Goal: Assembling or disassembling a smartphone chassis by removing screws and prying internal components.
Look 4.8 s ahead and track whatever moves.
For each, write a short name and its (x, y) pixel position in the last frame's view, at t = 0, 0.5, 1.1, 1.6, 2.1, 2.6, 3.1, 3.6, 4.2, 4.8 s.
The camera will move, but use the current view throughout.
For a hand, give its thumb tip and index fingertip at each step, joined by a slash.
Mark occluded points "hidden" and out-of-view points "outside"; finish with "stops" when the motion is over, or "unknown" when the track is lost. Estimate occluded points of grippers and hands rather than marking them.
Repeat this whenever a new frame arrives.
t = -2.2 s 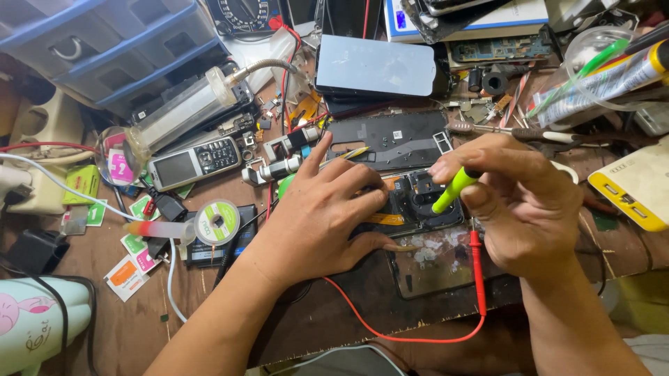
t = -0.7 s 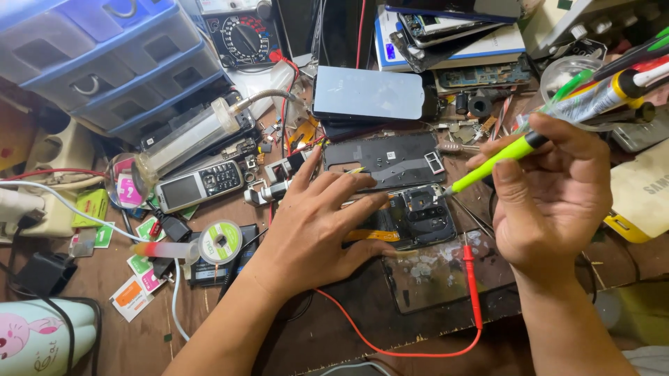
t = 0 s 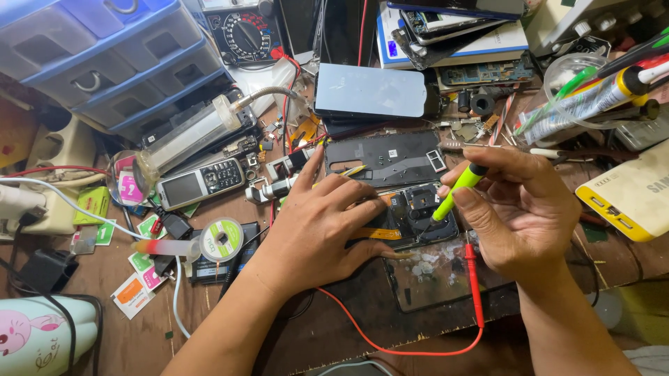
neon green screwdriver: (457, 192) (473, 183) (495, 173) (455, 216) (450, 215) (449, 219) (439, 236) hidden hidden hidden
black plastic motherboard cover: (429, 212) (429, 212) (429, 212) (426, 214) (428, 214) (427, 215) (422, 212) (417, 209) (422, 208) (446, 184)
left hand: (396, 247)/(387, 205) (395, 246)/(385, 206) (397, 250)/(387, 208) (395, 253)/(387, 221) (397, 255)/(387, 223) (397, 254)/(384, 226) (398, 254)/(382, 228) (396, 256)/(383, 225) (394, 259)/(401, 216) (394, 259)/(399, 217)
right hand: (457, 193)/(473, 156) (477, 177)/(499, 144) (502, 165)/(521, 127) (427, 260)/(423, 194) (422, 248)/(419, 198) (420, 251)/(415, 197) (424, 242)/(418, 206) (449, 234)/(421, 214) (437, 247)/(432, 217) (469, 209)/(468, 193)

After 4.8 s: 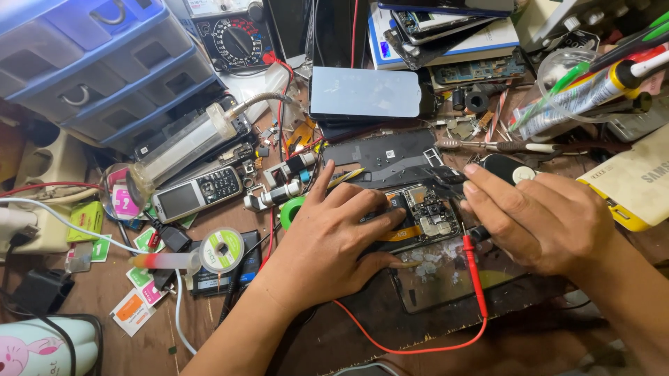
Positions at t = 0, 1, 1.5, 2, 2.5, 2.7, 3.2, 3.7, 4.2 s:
neon green screwdriver: hidden (450, 189) (470, 217) (452, 220) (444, 237) (455, 225) (444, 235) (435, 205) (574, 239)
black plastic motherboard cover: (446, 183) (420, 149) (427, 147) stops
right hand: (471, 207)/(469, 191) (439, 165)/(425, 161) (431, 221)/(427, 215) (439, 218)/(420, 214) (455, 229)/(420, 216) (456, 219)/(423, 218) (461, 230)/(421, 218) (417, 219)/(424, 204) (607, 248)/(572, 244)

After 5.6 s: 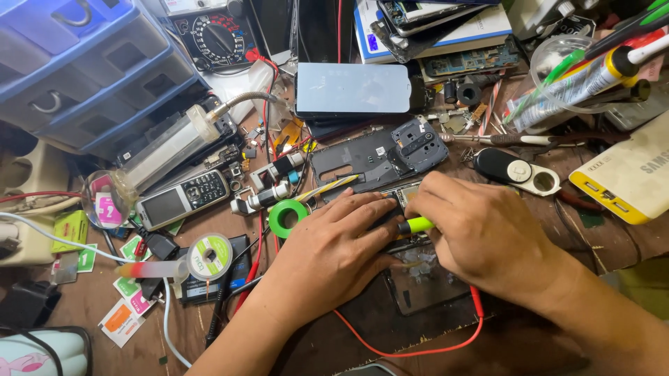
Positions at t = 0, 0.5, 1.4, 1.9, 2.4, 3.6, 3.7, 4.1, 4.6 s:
neon green screwdriver: (419, 225) (437, 204) (427, 135) (447, 132) (444, 203) (453, 193) (454, 196) (460, 204) (490, 191)
black plastic motherboard cover: (419, 144) (419, 144) (418, 148) (428, 147) (421, 214) stops
left hand: (402, 255)/(397, 229) (398, 257)/(400, 223) (401, 260)/(399, 224) (398, 259)/(399, 223) (396, 264)/(386, 234) (404, 258)/(410, 223) (402, 258)/(409, 219) (401, 262)/(408, 229) (403, 262)/(409, 230)
right hand: (443, 221)/(418, 217) (421, 220)/(419, 202) (435, 179)/(409, 114) (443, 185)/(424, 114) (434, 250)/(410, 184) (437, 247)/(413, 183) (437, 249)/(414, 182) (435, 250)/(432, 205) (453, 210)/(441, 178)

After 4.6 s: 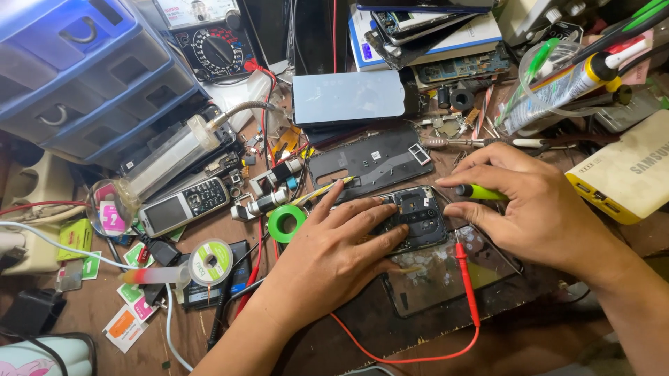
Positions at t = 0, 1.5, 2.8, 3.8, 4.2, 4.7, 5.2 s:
neon green screwdriver: (484, 193) (449, 195) (462, 190) (395, 162) (412, 167) (406, 175) (401, 176)
open smartphone chassis with orange flex cables: (382, 227) (385, 229) (380, 224) (356, 252) (361, 258) stops
black plastic motherboard cover: (420, 217) (420, 218) (417, 212) (359, 209) (364, 209) (362, 209) (364, 215)
left hand: (401, 265)/(406, 233) (400, 260)/(402, 211) (399, 258)/(387, 190) (331, 171)/(364, 147) (337, 179)/(370, 158) (346, 176)/(384, 174) (333, 184)/(379, 166)
right hand: (449, 213)/(436, 182) (428, 230)/(422, 186) (427, 218)/(425, 178) (353, 190)/(348, 178) (378, 186)/(360, 183) (370, 183)/(358, 189) (367, 187)/(356, 195)

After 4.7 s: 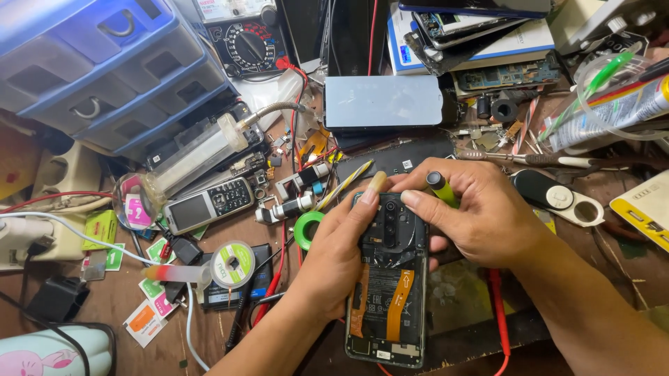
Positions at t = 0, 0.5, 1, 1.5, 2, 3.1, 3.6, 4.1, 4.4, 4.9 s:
neon green screwdriver: (443, 190) (438, 191) (446, 196) (452, 200) (453, 193) (426, 220) (424, 244) (427, 252) (435, 258) (429, 261)
open smartphone chassis with orange flex cables: (390, 280) (395, 280) (394, 286) (392, 293) (391, 281) (385, 279) (392, 285) (388, 282) stops
black plastic motherboard cover: (393, 222) (396, 230) (399, 237) (402, 248) (389, 228) (371, 219) (375, 221) (372, 216) (372, 217) (365, 223)
left hand: (380, 188)/(417, 187) (369, 198)/(414, 178) (375, 204)/(419, 180) (386, 208)/(419, 186) (353, 192)/(405, 170) (324, 186)/(378, 176) (328, 191)/(375, 171) (331, 184)/(373, 188) (331, 186)/(371, 192) (327, 191)/(366, 196)
right hand: (403, 196)/(389, 201) (401, 201)/(387, 208) (407, 203)/(392, 210) (413, 217)/(400, 218) (403, 203)/(390, 192) (405, 262)/(374, 200) (390, 250)/(379, 219) (429, 224)/(397, 227) (400, 233)/(402, 229) (438, 237)/(381, 218)

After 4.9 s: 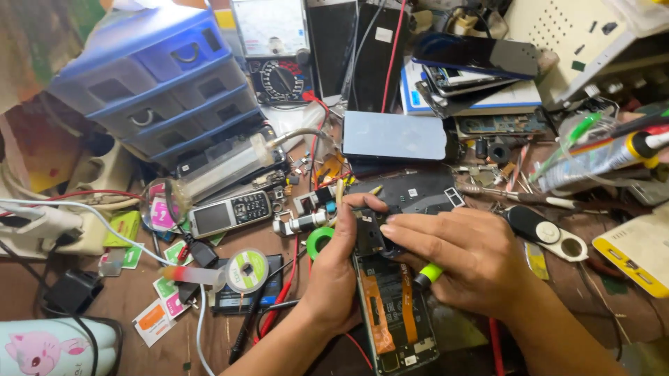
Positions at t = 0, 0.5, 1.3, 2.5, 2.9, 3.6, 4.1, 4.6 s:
neon green screwdriver: (431, 273) (417, 287) (416, 287) (457, 225) (457, 226) (453, 218) (445, 221) (448, 221)
black plastic motherboard cover: (374, 235) (366, 231) (375, 232) (391, 237) (390, 238) (392, 233) (387, 226) (388, 229)
left hand: (342, 204)/(376, 211) (328, 203)/(379, 206) (347, 211)/(395, 200) (377, 210)/(408, 195) (372, 209)/(411, 201) (361, 203)/(410, 201) (368, 206)/(401, 193) (368, 207)/(395, 188)
right hand: (439, 253)/(391, 230) (415, 298)/(383, 229) (415, 272)/(380, 231) (414, 217)/(410, 235) (417, 216)/(418, 239) (416, 207)/(417, 236) (404, 230)/(390, 212) (406, 232)/(400, 206)

